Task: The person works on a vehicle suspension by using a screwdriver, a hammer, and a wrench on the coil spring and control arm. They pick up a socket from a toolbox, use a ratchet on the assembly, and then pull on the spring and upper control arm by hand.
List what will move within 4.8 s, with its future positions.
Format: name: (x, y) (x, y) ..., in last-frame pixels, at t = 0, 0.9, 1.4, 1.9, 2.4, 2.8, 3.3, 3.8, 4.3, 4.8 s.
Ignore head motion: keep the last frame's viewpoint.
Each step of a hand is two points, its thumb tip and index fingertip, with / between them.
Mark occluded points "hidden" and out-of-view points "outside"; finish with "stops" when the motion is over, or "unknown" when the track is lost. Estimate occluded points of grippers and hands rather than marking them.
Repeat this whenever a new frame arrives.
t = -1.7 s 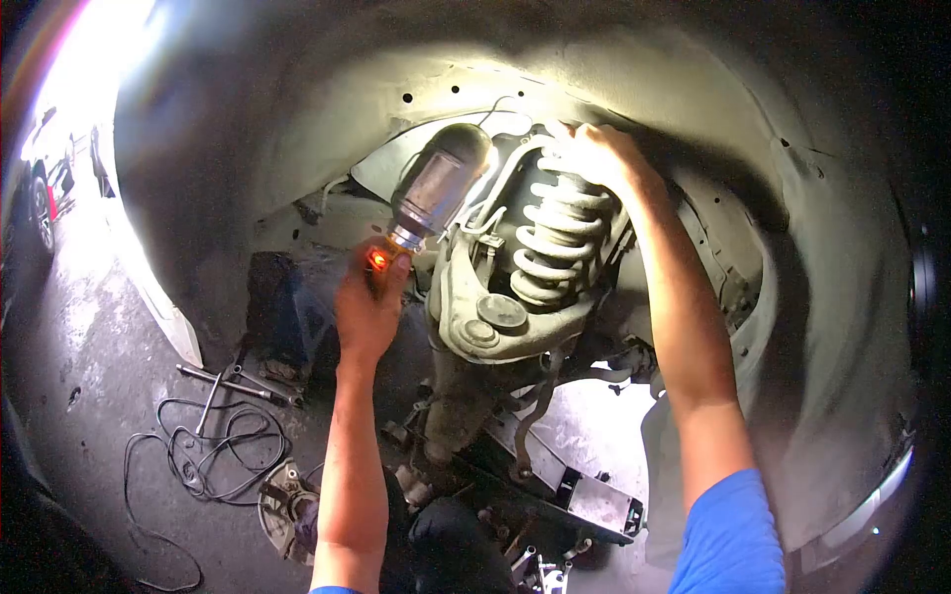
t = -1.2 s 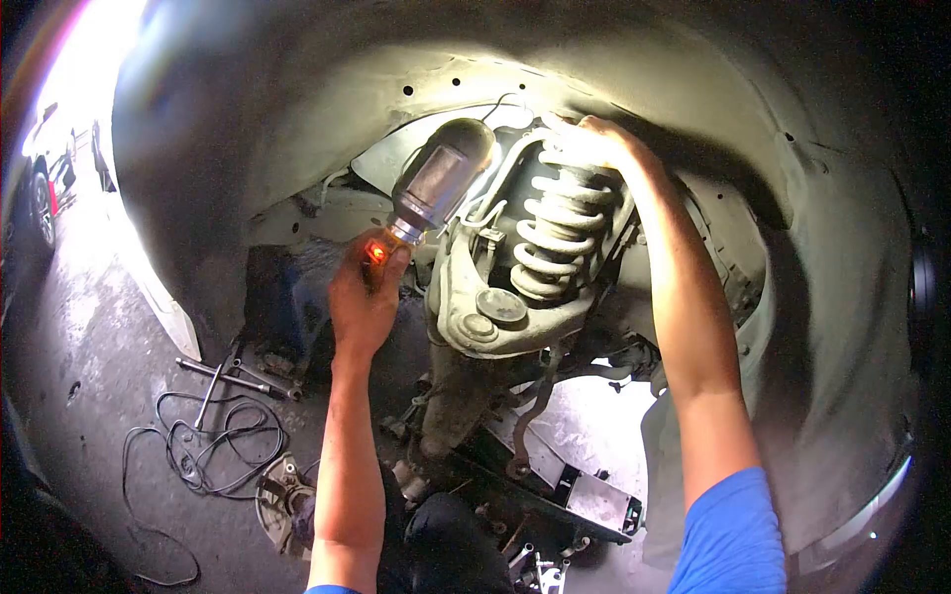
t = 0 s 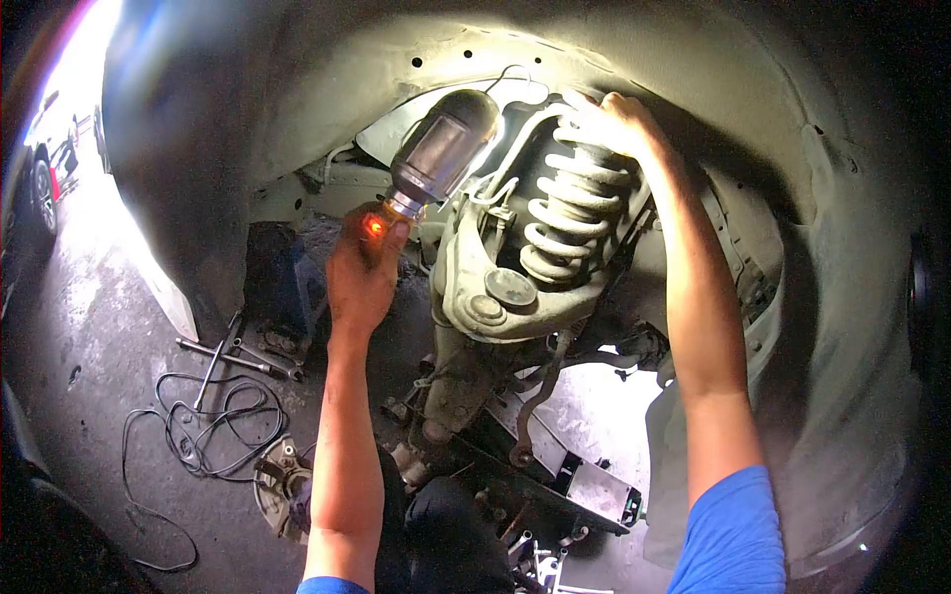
caged work lamp with orange handle: (428, 166) (451, 167) (449, 163) (458, 175) (456, 179) (456, 179) (466, 191) (427, 177) (452, 161) (450, 153)
round metal washer plate: (511, 287) (511, 287) (511, 287) (511, 287) (511, 287) (511, 287) (511, 287) (511, 287) (540, 254) hidden
left hand: (402, 224)/(378, 211) (416, 231)/(387, 204) (414, 229)/(385, 199) (416, 238)/(389, 208) (412, 235)/(387, 210) (417, 237)/(385, 210) (418, 245)/(390, 216) (392, 231)/(368, 214) (418, 229)/(388, 211) (412, 229)/(385, 215)
right hand: (559, 126)/(565, 95) (565, 112)/(577, 115) (560, 128)/(562, 97) (563, 128)/(571, 111) (559, 116)/(578, 117) (563, 100)/(592, 130) (563, 103)/(586, 118) (529, 256)/(539, 239) (540, 278)/(549, 245) (616, 98)/(636, 107)

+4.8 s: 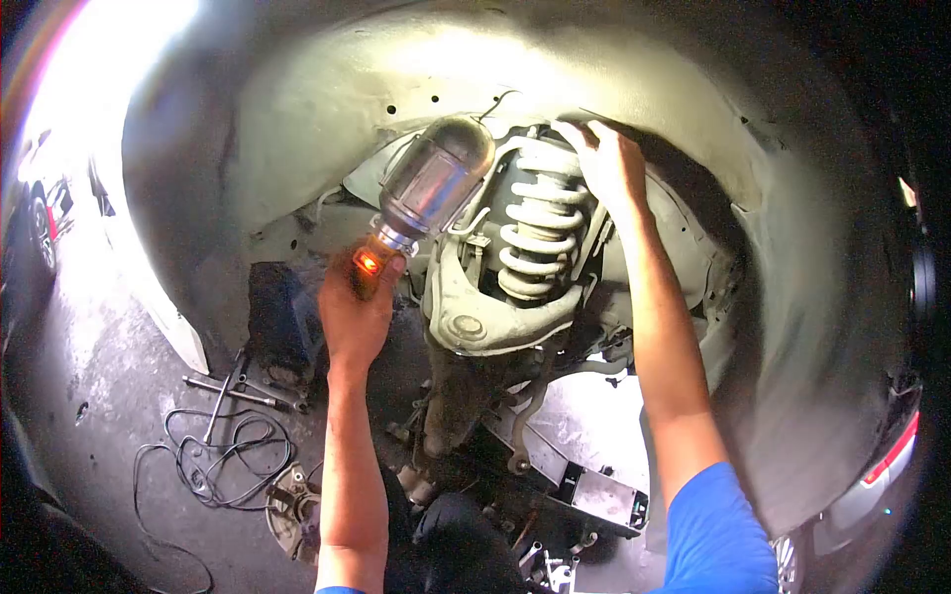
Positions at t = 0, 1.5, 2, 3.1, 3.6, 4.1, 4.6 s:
caged work lamp with orange handle: (422, 195) (429, 203) (433, 206) (420, 202) (420, 204) (434, 222) (472, 349)
left hand: (395, 261)/(372, 251) (401, 265)/(378, 248) (403, 268)/(379, 249) (398, 265)/(374, 247) (397, 265)/(375, 254) (410, 273)/(387, 256) (422, 370)/(415, 336)
right hand: (563, 128)/(584, 132) (567, 131)/(576, 142) (572, 136)/(567, 136) (527, 156)/(545, 121) (522, 162)/(535, 124) (541, 146)/(549, 139) (553, 135)/(559, 128)

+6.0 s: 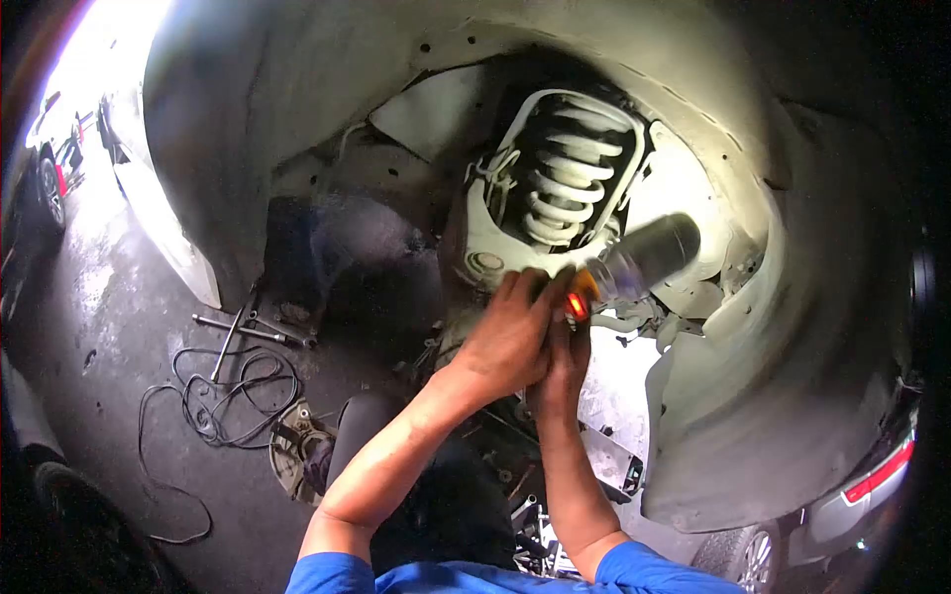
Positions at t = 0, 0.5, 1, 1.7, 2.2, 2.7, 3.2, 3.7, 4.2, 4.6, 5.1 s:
caged work lamp with orange handle: (621, 272) (614, 306) (608, 350) (598, 358) (600, 349) (668, 331) (644, 309) (638, 292) (484, 223) (500, 235) (497, 216)
left hand: (549, 323)/(560, 271) (612, 89)/(597, 89) (619, 99)/(607, 103) (625, 89)/(612, 96) (609, 81)/(594, 88) (595, 74)/(575, 81) (610, 77)/(586, 82) (608, 76)/(579, 78) (490, 324)/(465, 274) (469, 283)/(458, 238) (478, 269)/(464, 240)
right hand: (564, 309)/(575, 281) (558, 363)/(568, 340) (553, 417)/(561, 391) (553, 424)/(557, 401) (563, 427)/(564, 396) (609, 419)/(614, 368) (598, 401)/(599, 359) (591, 378)/(593, 344) (487, 359)/(500, 310) (513, 278)/(518, 254) (587, 467)/(582, 454)

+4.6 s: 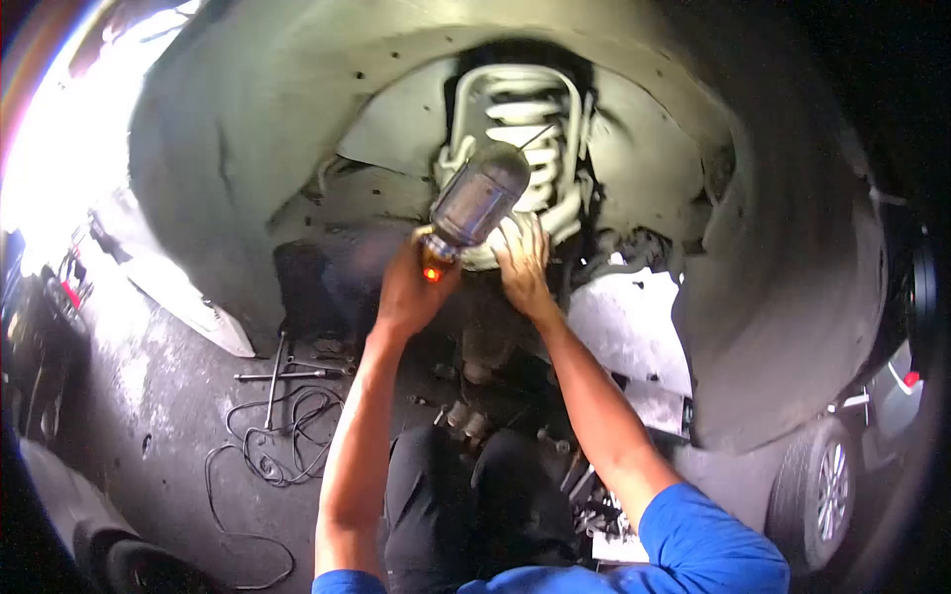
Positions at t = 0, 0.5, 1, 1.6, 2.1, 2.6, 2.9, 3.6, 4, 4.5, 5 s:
caged work lamp with orange handle: (468, 212) (467, 199) (464, 196) (461, 193) (463, 193) (453, 205) (463, 202) (445, 116) (469, 146) (462, 142) (430, 157)
large screwdriver: hidden hidden (618, 451) (607, 436) (682, 411) (582, 89) (584, 97) (660, 92) (602, 29) (567, 81) (571, 31)
left hand: (454, 262)/(432, 227) (465, 250)/(446, 230) (460, 256)/(438, 235) (476, 252)/(453, 234) (475, 248)/(447, 233) (467, 250)/(439, 241) (467, 247)/(437, 231) (464, 173)/(428, 163) (484, 201)/(452, 193) (481, 197)/(448, 188) (455, 212)/(429, 206)
right hand: (499, 249)/(497, 226) (625, 410)/(619, 400) (611, 442)/(614, 444) (599, 438)/(618, 435) (659, 426)/(685, 418) (591, 158)/(613, 77) (648, 229)/(626, 106) (650, 103)/(660, 74) (574, 29)/(606, 6) (607, 99)/(572, 105) (627, 5)/(584, 19)

